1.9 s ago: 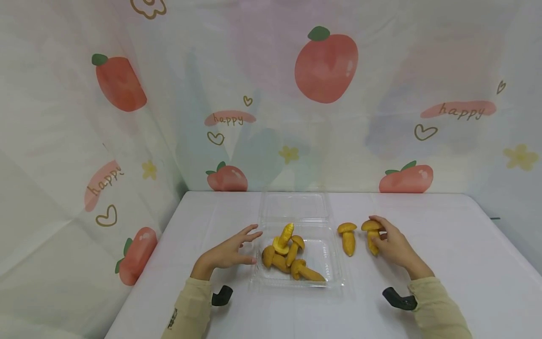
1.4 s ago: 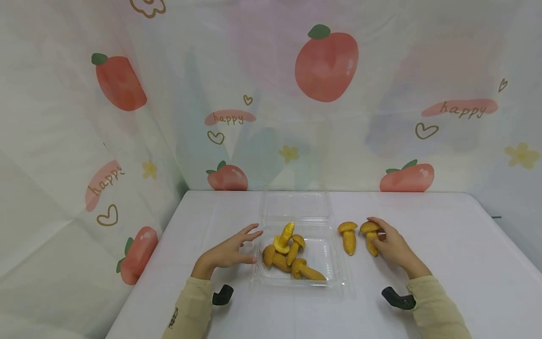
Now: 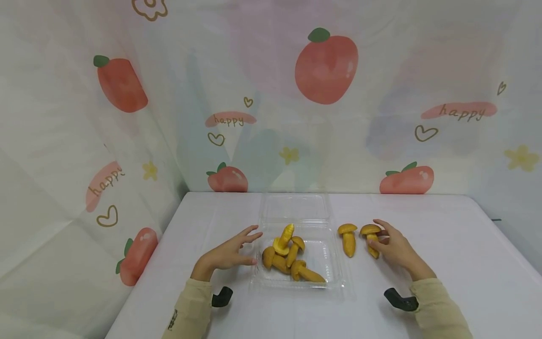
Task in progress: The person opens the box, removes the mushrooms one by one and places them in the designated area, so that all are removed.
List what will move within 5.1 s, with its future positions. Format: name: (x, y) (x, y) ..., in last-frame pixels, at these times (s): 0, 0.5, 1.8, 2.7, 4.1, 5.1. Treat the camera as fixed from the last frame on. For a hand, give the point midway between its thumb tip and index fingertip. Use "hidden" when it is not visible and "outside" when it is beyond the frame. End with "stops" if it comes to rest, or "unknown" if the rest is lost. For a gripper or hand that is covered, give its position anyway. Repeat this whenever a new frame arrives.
right hand: (379, 230) (385, 227) (374, 220) (356, 224) (331, 237) (311, 256)

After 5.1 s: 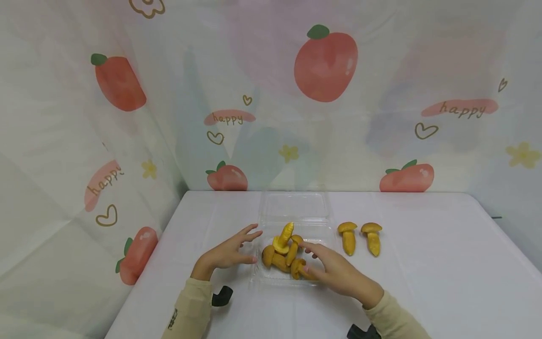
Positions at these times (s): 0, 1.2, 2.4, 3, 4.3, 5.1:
thick yellow-brown mushroom: (302, 270) (302, 271) (307, 266) (314, 249) (331, 235) (348, 230)
right hand: (310, 254) (306, 265) (307, 264) (317, 245) (336, 222) (354, 219)

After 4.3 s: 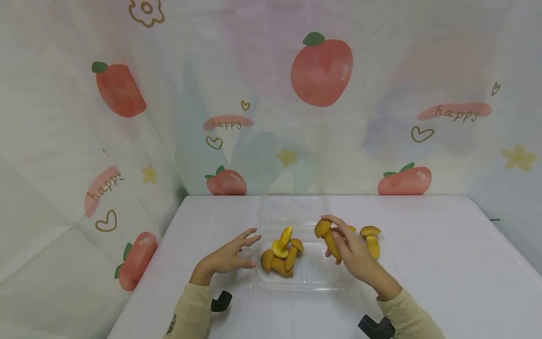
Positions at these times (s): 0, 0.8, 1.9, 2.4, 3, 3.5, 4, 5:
thick yellow-brown mushroom: (329, 238) (345, 233) (373, 226) (387, 227) (399, 233) (396, 240) stops
right hand: (334, 225) (352, 221) (381, 216) (395, 216) (408, 224) (407, 230) (402, 232) (410, 229)

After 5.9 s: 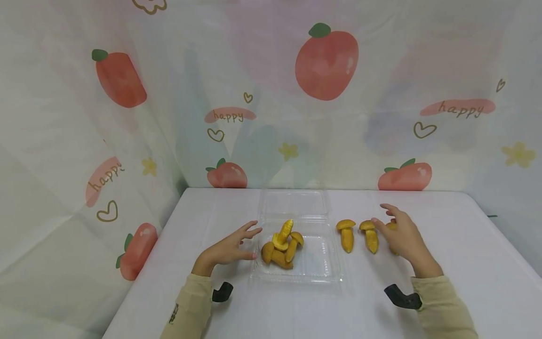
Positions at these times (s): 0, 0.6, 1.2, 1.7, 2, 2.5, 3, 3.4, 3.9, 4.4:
slender yellow-brown mushroom: (293, 246) (293, 246) (293, 246) (293, 246) (293, 245) (291, 244) (295, 241) (298, 241) (309, 239) (321, 233)
right hand: (384, 212) (356, 218) (327, 229) (308, 242) (304, 244) (298, 243) (303, 236) (307, 236) (315, 235) (328, 231)

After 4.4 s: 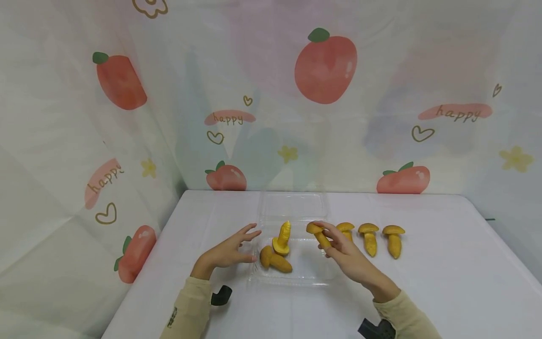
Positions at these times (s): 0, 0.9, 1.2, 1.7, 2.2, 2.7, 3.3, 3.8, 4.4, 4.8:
slender yellow-brown mushroom: (320, 235) (340, 227) (353, 223) (365, 222) (379, 221) (388, 222) (400, 224) (411, 228) (420, 235) (417, 238)
right hand: (327, 234) (347, 226) (358, 221) (370, 218) (384, 217) (392, 217) (407, 218) (417, 223) (430, 231) (427, 235)

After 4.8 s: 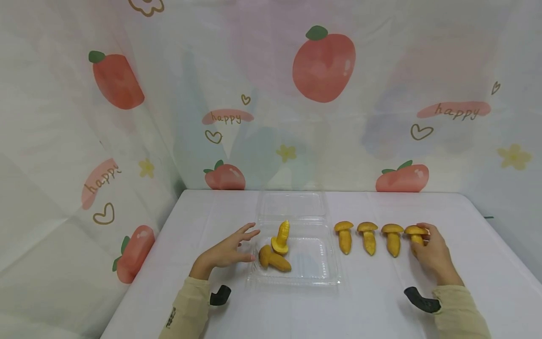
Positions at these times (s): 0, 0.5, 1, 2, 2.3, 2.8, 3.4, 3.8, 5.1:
right hand: (426, 233) (423, 230) (428, 225) (405, 216) (393, 215) (372, 218) (350, 223) (331, 230) (289, 243)

